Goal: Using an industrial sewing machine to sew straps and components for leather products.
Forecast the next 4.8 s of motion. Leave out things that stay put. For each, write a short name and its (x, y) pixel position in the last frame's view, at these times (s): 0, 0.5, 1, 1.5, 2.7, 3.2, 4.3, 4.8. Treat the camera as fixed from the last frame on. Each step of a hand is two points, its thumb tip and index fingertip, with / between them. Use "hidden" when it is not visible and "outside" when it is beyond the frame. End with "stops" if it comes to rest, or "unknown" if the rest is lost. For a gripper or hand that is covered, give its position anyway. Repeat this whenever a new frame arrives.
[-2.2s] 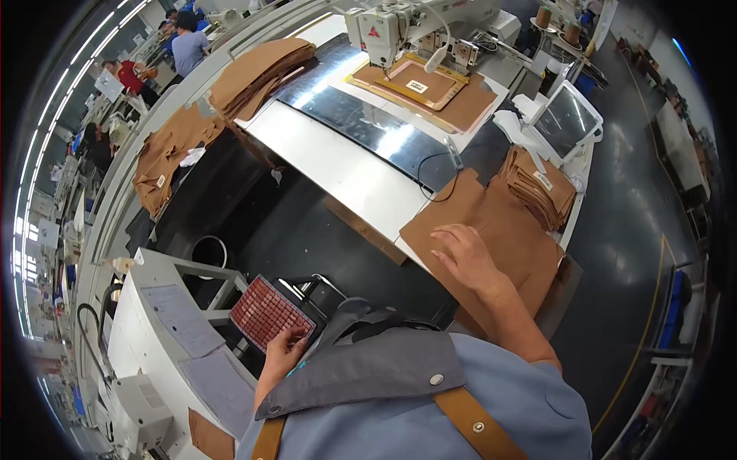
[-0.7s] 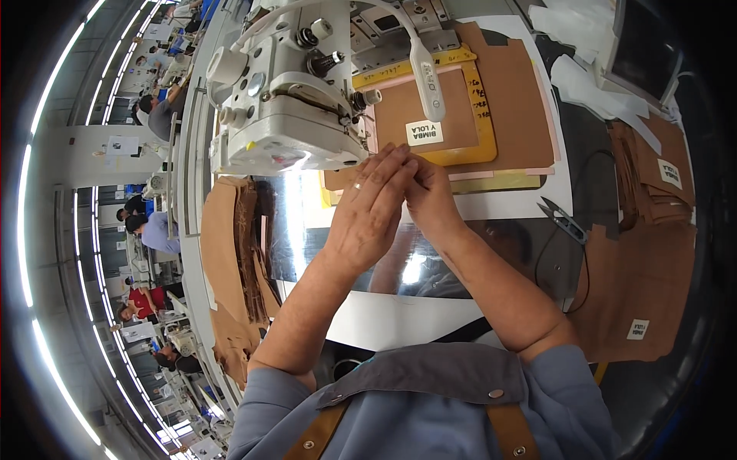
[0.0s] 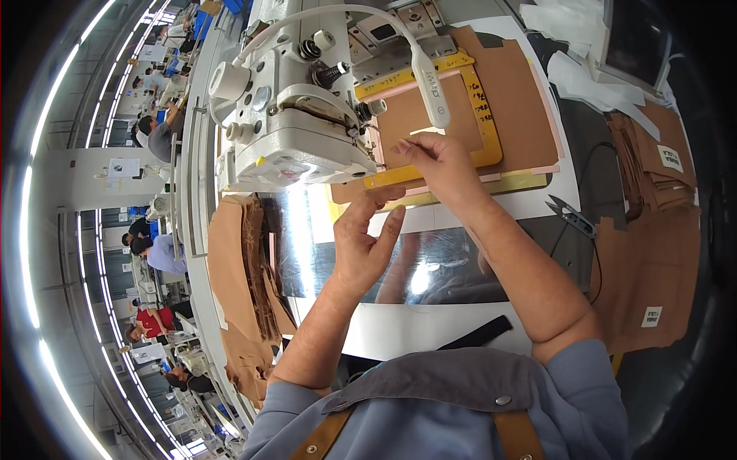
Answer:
metal thread snips: (572, 216) (572, 216) (562, 205) (551, 194) (514, 241) (483, 246) hidden hidden
brown sewing thread: (391, 167) (382, 168) (469, 250) (431, 256) (456, 228) (456, 244) (431, 192) (413, 174)
left hand: (399, 207)/(396, 193) (384, 206)/(383, 179) (440, 264)/(443, 260) (421, 261)/(416, 262) (433, 232)/(430, 224) (439, 246)/(437, 238) (426, 207)/(440, 203) (417, 196)/(406, 179)
right hand: (399, 142)/(395, 148) (386, 158)/(383, 160) (497, 263)/(494, 256) (552, 204)/(556, 189) (495, 255)/(503, 230) (466, 252)/(480, 232) (439, 212)/(427, 194) (427, 187)/(430, 174)

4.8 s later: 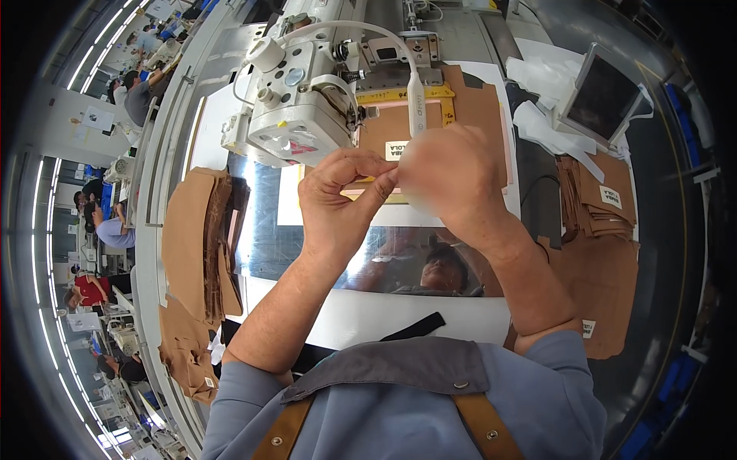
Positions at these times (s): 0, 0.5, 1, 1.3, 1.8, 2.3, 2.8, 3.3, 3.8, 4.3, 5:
brown sewing thread: (398, 166) (376, 136) (349, 108) (351, 106) (353, 104) (349, 96) stops
left hand: (397, 183)/(391, 170) (370, 154)/(361, 154) (341, 153)/(331, 146) (347, 152)/(337, 145) (348, 150)/(339, 143) (337, 132)/(329, 130) (349, 143)/(342, 142) (349, 144)/(340, 141) (344, 135)/(337, 131) (351, 147)/(342, 142) (346, 136)/(336, 132)
right hand: (406, 178)/(411, 168) (383, 131)/(382, 125) (354, 83)/(350, 76) (353, 80)/(348, 71) (353, 78)/(346, 72) (353, 80)/(346, 75) stops

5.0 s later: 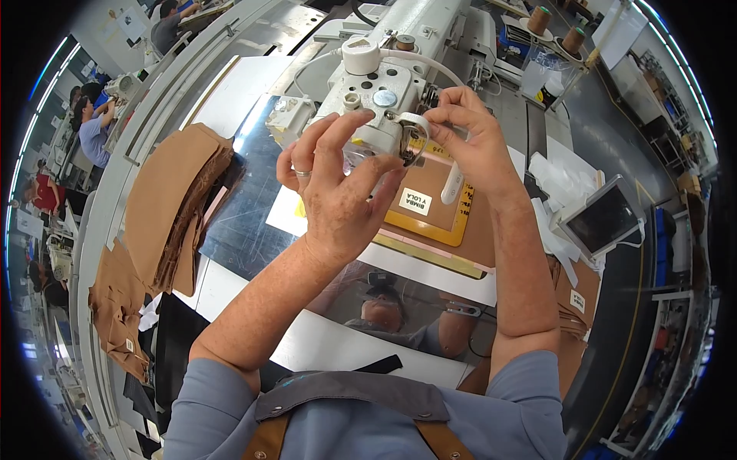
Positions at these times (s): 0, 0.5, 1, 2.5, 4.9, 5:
brown sewing thread: (416, 140) (419, 127) (415, 133) (418, 119) (422, 246) (422, 245)
left hand: (395, 175)/(393, 170) (406, 147)/(404, 137) (395, 158)/(397, 159) unknown
right hand: (423, 130)/(421, 119) (421, 133)/(415, 118) (417, 135)/(410, 120) (419, 125)/(415, 114) (430, 252)/(424, 253) (428, 251)/(423, 249)

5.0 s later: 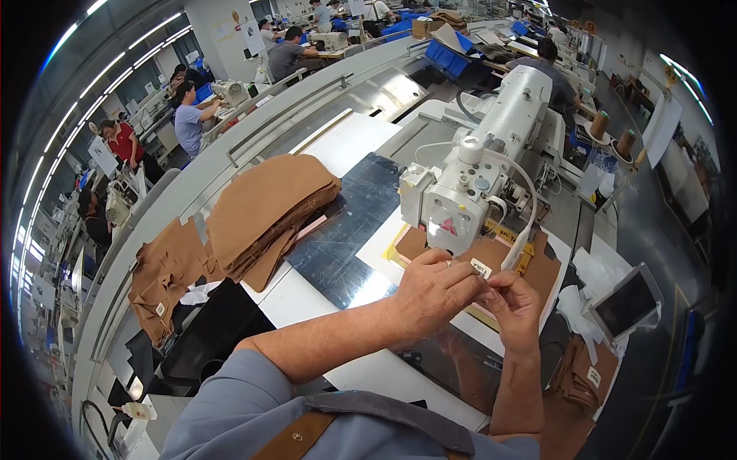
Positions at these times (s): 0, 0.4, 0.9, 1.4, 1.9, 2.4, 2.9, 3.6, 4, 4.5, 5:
brown sewing thread: (486, 285) (480, 286) (508, 294) (525, 258) (519, 251) (520, 248) (504, 209) (500, 205) stops
left hand: (483, 301)/(478, 287) (471, 292)/(464, 281) (332, 274)/(325, 265) (327, 278)/(319, 265) (325, 278)/(319, 265) unknown
right hand: (489, 291)/(485, 291) (488, 284)/(490, 281) (507, 289)/(514, 280) (537, 319)/(533, 311) (534, 321)/(532, 316) (544, 321)/(540, 315) (508, 209)/(508, 206) (497, 210)/(498, 204) stops

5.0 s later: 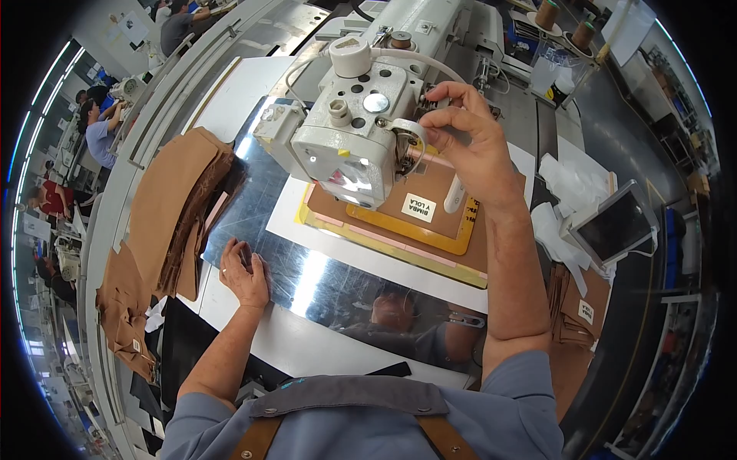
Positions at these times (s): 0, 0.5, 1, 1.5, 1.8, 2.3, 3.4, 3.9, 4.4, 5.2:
brown sewing thread: (419, 125) (416, 125) (415, 128) (417, 136) (406, 148) (394, 187) (377, 219) (376, 222) (374, 227) (402, 226)
left hand: (255, 258)/(242, 245) (363, 212)/(355, 195) (409, 155)/(400, 150) (397, 147)/(399, 151) (392, 149)/(390, 145) (375, 200)/(367, 184) (348, 283)/(342, 280) (363, 281)/(359, 277) (381, 286)/(376, 282) (393, 280)/(387, 276)
right hand: (419, 135)/(415, 125) (415, 139)/(414, 127) (415, 137)/(411, 126) (419, 139)/(417, 131) (438, 177)/(437, 170) (413, 208)/(406, 203) (421, 165)/(422, 164) (411, 176)/(411, 172) (401, 157)/(404, 151) (412, 167)/(414, 159)

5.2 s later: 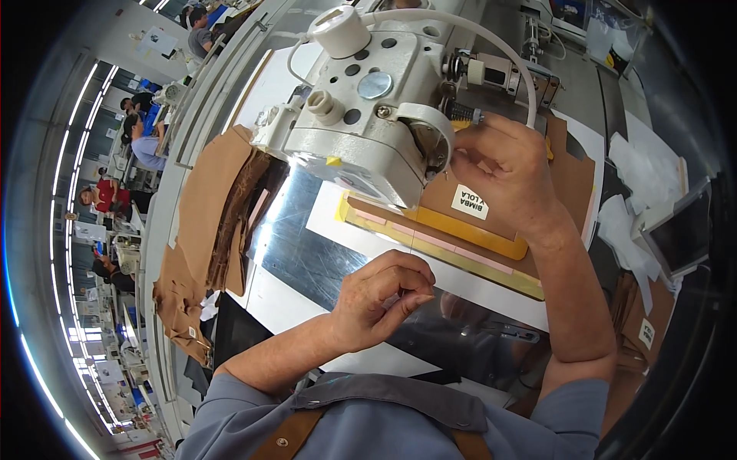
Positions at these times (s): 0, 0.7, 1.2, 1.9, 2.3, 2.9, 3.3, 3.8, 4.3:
brown sewing thread: (440, 236) (439, 237) (449, 232) (472, 220) (477, 213) (457, 207) (445, 209) (435, 210) (465, 189)
left hand: (430, 297)/(422, 294) (420, 302)/(414, 299) (432, 297)/(426, 292) (440, 275)/(429, 271) (439, 277)/(429, 271) (425, 259)/(418, 253) (412, 251)/(413, 248) (405, 255)/(405, 254) (435, 235)/(427, 235)
right hand: (451, 159)/(453, 149) (468, 159)/(459, 145) (467, 155)/(460, 141) (498, 147)/(495, 138) (504, 139)/(501, 126) (495, 147)/(492, 135) (467, 171)/(474, 158) (450, 170)/(459, 160) (492, 159)/(494, 141)

